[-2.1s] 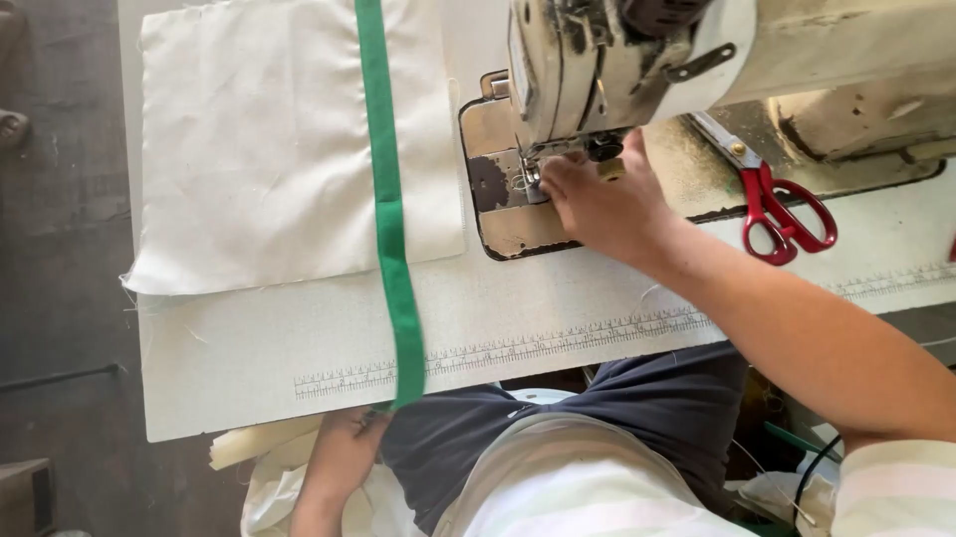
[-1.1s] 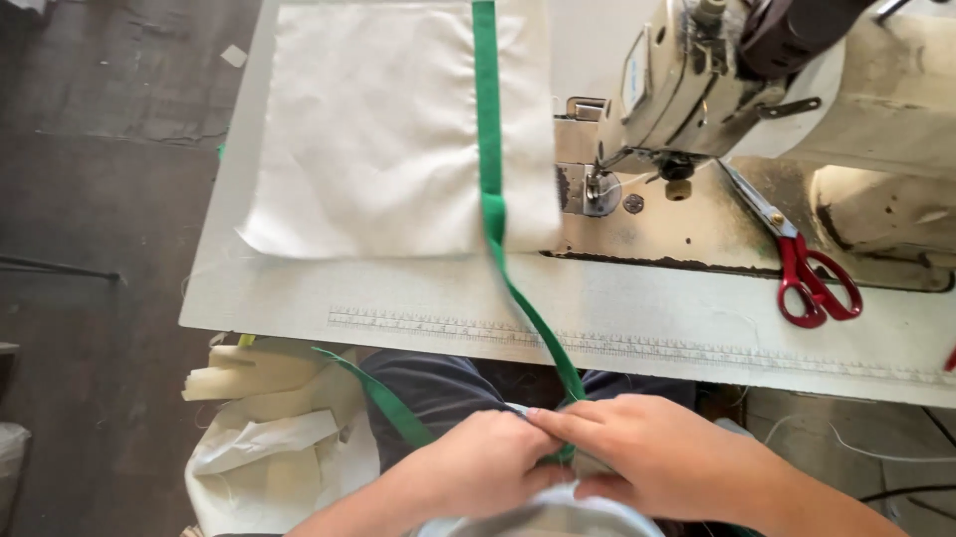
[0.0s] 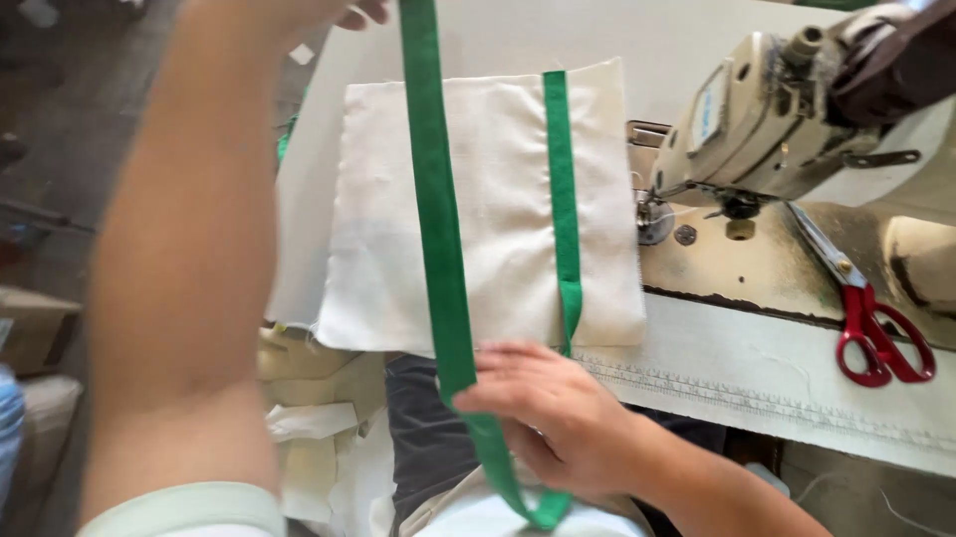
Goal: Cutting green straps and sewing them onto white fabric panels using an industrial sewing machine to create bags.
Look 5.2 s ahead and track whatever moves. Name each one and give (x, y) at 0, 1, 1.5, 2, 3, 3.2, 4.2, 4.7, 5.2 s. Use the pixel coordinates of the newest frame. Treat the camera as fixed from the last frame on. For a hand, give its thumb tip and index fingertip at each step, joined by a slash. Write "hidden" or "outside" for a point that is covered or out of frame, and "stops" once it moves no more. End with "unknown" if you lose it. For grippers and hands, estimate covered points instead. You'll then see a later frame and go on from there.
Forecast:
white fabric panel: (481, 212) (476, 213) (477, 214) (476, 207) (480, 206) (477, 205) (469, 196) (461, 206) (462, 216)
green strap: (453, 336) (546, 283) (546, 282) (549, 286) (559, 282) (555, 274) (555, 272) (543, 278) (539, 269)
red pen: outside outside outside outside outside outside outside (636, 255) (581, 229)
right hand: (497, 408)/(467, 402) (547, 327)/(545, 325) (541, 332)/(538, 329) (548, 345)/(543, 337) (550, 362)/(542, 347) (547, 365)/(536, 344) outside (604, 281)/(613, 275) (550, 255)/(576, 262)

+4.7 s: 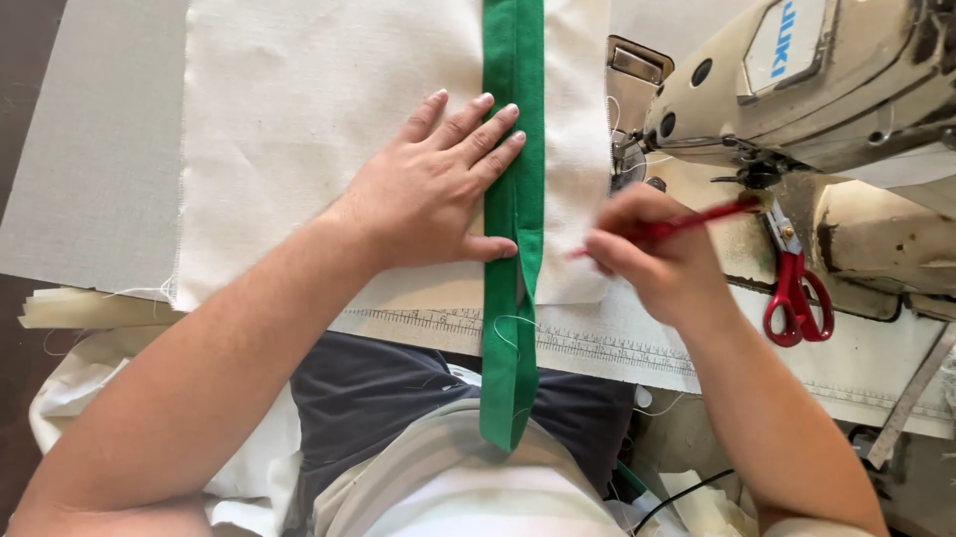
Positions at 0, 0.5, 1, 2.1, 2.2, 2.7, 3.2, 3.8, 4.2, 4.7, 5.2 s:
white fabric panel: (391, 119) (396, 126) (399, 130) (397, 131) (399, 128) (404, 127) (426, 103) (404, 262) (636, 340) (641, 322) (694, 328)
green strap: (508, 231) (505, 220) (506, 224) (503, 225) (504, 223) (492, 239) (469, 240) (361, 307) (588, 358) (592, 326) (633, 335)
red pen: (665, 228) (602, 195) (589, 206) (583, 208) (588, 206) (874, 407) (897, 391) (917, 377) stops
left hand: (520, 254)/(526, 133) (519, 253)/(526, 129) (518, 251)/(526, 131) (516, 249)/(526, 130) (518, 249)/(526, 131) (514, 195)/(510, 158) (513, 161)/(524, 80) (375, 326)/(385, 291) (601, 386)/(609, 337) (606, 366)/(614, 296) (640, 343)/(659, 308)
right hand: (589, 244)/(600, 237) (526, 206)/(558, 217) (517, 213)/(546, 224) (513, 215)/(544, 221) (517, 214)/(548, 221) (911, 412)/(873, 396) (925, 334)/(918, 377) (406, 324)/(422, 220) (657, 402)/(667, 336) (785, 263)/(794, 238) (657, 328)/(691, 266)

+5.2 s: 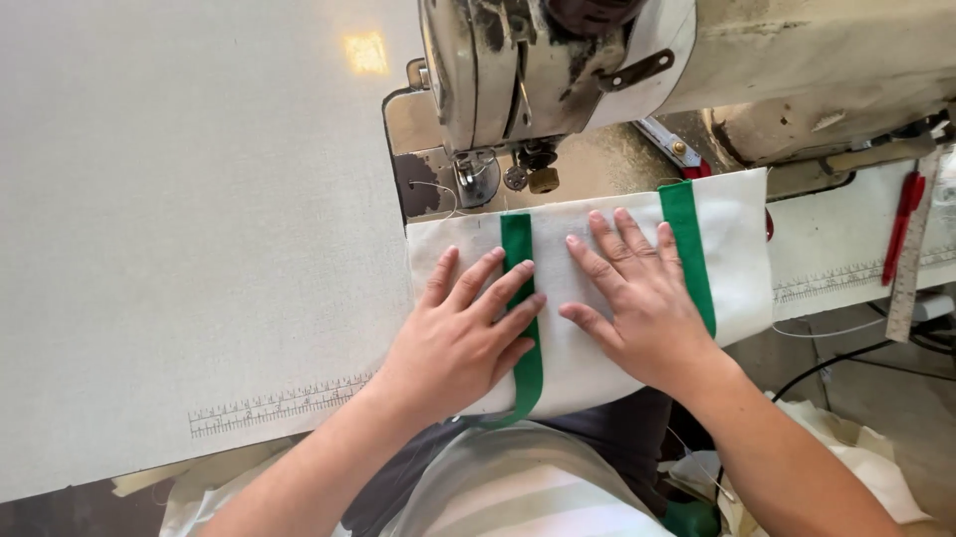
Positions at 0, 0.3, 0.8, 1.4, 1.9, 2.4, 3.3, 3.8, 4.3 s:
white fabric panel: (590, 301) (591, 299) (585, 292) (588, 290) (589, 296) (561, 275) stops
green strap: (527, 336) (524, 328) (513, 322) (512, 324) (515, 340) (485, 318) stops
left hand: (536, 341)/(544, 298) (502, 325)/(497, 254) (487, 306)/(474, 261) (491, 307)/(484, 250) (525, 314)/(492, 250) (489, 286)/(461, 216) (481, 266)/(458, 196) (482, 270)/(457, 199) (486, 285)/(458, 202)
right hand: (565, 311)/(568, 240) (524, 315)/(520, 250) (520, 291)/(500, 244) (519, 295)/(496, 244) (520, 297)/(497, 246) (504, 304)/(486, 226) unknown

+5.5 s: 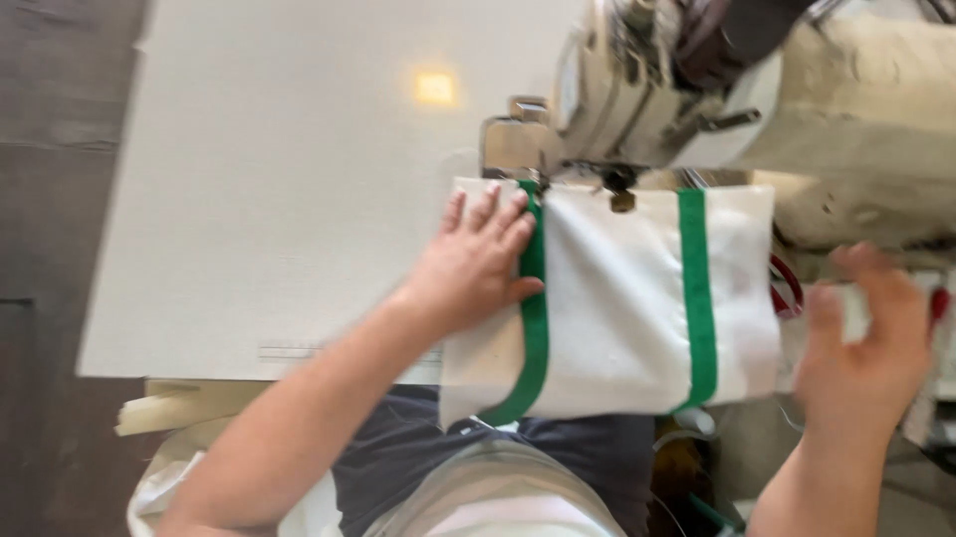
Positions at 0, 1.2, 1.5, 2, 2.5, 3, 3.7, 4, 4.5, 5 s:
white fabric panel: (612, 301) (611, 305) (612, 302) (611, 297) (605, 283) (603, 261) (613, 251) (612, 254) stops
green strap: (535, 321) (530, 344) (530, 334) (531, 314) (531, 290) (531, 278) (536, 305) (534, 306) (535, 310) (534, 299)
left hand: (536, 293)/(528, 225) (509, 373)/(493, 361) (530, 327)/(525, 278) (537, 355)/(529, 274) (539, 315)/(528, 241) (542, 268)/(533, 190) (522, 309)/(532, 251) (526, 311)/(532, 252) (543, 330)/(519, 279) (542, 334)/(531, 261)
right hand: (823, 284)/(834, 259) (532, 390)/(512, 369) (544, 391)/(521, 367) (545, 376)/(554, 305) (541, 353)/(554, 272) (546, 297)/(553, 221) (532, 434)/(525, 425) (527, 438)/(517, 456) (556, 448)/(554, 435) (559, 415)/(548, 356)

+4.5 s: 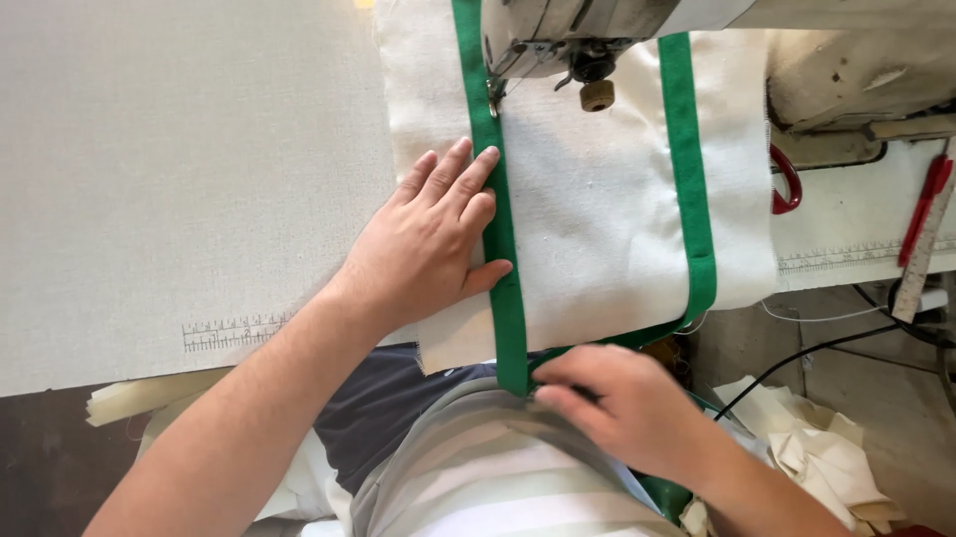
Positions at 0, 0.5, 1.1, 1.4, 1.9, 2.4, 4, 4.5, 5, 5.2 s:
white fabric panel: (583, 172) (577, 171) (576, 129) (566, 107) (573, 95) (568, 88) outside outside outside outside
green strap: (500, 246) (498, 233) (495, 194) (490, 181) (495, 181) (494, 186) (479, 120) (479, 119) (482, 110) (483, 118)
left hand: (512, 268)/(478, 212) (512, 273)/(488, 189) (506, 226)/(484, 143) (502, 201)/(482, 113) (494, 211)/(478, 139) (509, 244)/(490, 160) (501, 139)/(492, 31) (501, 139)/(490, 28) (484, 113)/(489, 37) outside
right hand: (539, 396)/(537, 380) (540, 359)/(521, 298) (540, 317)/(518, 260) (537, 291)/(515, 235) (542, 328)/(523, 269) (544, 326)/(521, 271) unknown

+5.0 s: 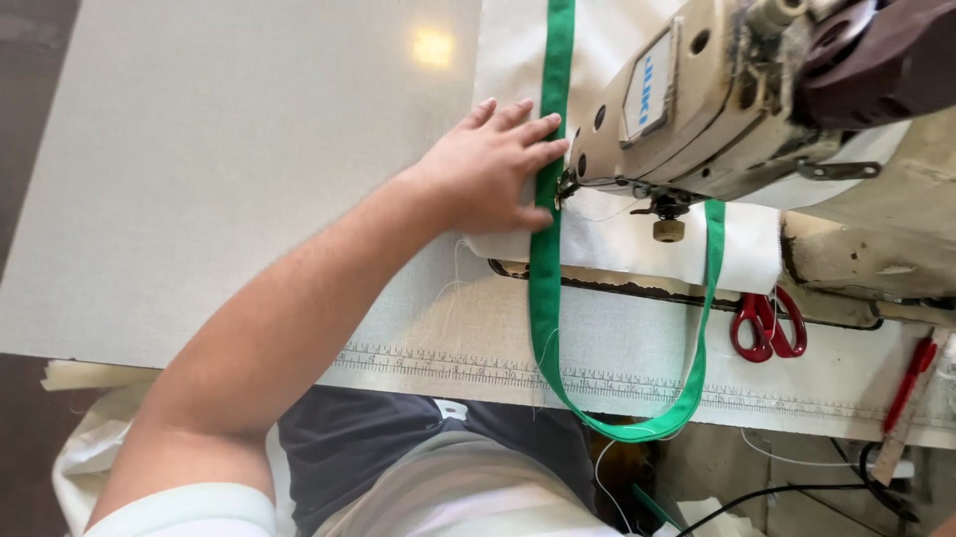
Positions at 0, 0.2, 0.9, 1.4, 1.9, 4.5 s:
white fabric panel: (605, 97) (608, 109) (452, 138) (461, 121) (455, 132) (440, 292)
green strap: (547, 201) (541, 205) (512, 215) (565, 213) (551, 217) (545, 262)
left hand: (549, 206)/(568, 143) (541, 48)/(567, 49) (466, 236)/(444, 177) (530, 258)/(549, 213) (535, 246)/(542, 227) (426, 326)/(400, 275)
right hand: (835, 428)/(806, 353) (710, 449)/(698, 383) (641, 261)/(645, 236) (598, 249)/(613, 237) (853, 327)/(855, 315) (807, 303)/(814, 279)

